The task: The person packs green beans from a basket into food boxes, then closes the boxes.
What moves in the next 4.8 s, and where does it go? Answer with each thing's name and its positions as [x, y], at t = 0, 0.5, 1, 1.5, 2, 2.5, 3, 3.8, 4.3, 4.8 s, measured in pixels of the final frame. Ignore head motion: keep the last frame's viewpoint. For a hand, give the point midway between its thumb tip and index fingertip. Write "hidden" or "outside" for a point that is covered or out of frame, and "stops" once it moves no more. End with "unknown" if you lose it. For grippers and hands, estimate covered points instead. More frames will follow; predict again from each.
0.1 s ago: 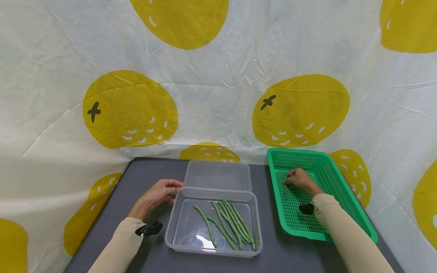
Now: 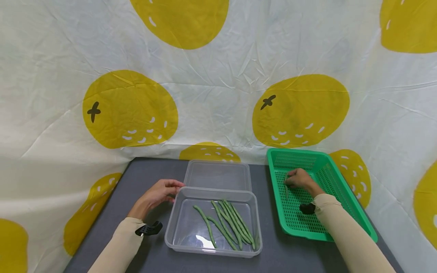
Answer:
green bean: [286, 179] [289, 179] [286, 174] [276, 177] [258, 192] [245, 199] [236, 220] stops
left hand: [185, 189] [186, 190] [185, 189] [185, 189] [185, 189] [185, 189] [185, 189] [187, 173] [188, 167] [185, 166]
right hand: [292, 181] [295, 177] [292, 171] [279, 175] [260, 193] [245, 202] [243, 193] [255, 166] [259, 166] [259, 169]

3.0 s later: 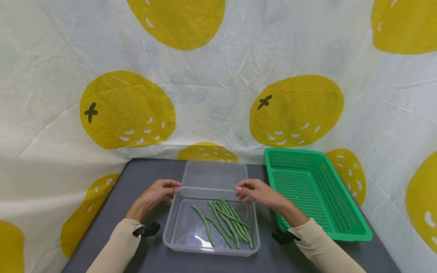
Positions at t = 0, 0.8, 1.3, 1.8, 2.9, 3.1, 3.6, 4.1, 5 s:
translucent plastic box lid: [215, 177] [215, 177] [215, 177] [215, 177] [214, 168] [214, 168] [214, 166] [214, 170] [214, 189]
left hand: [183, 188] [185, 172] [186, 166] [183, 166] [176, 161] [176, 161] [175, 160] [179, 167] [181, 177]
right hand: [240, 192] [252, 166] [256, 165] [256, 168] [259, 163] [259, 162] [262, 160] [259, 166] [257, 172]

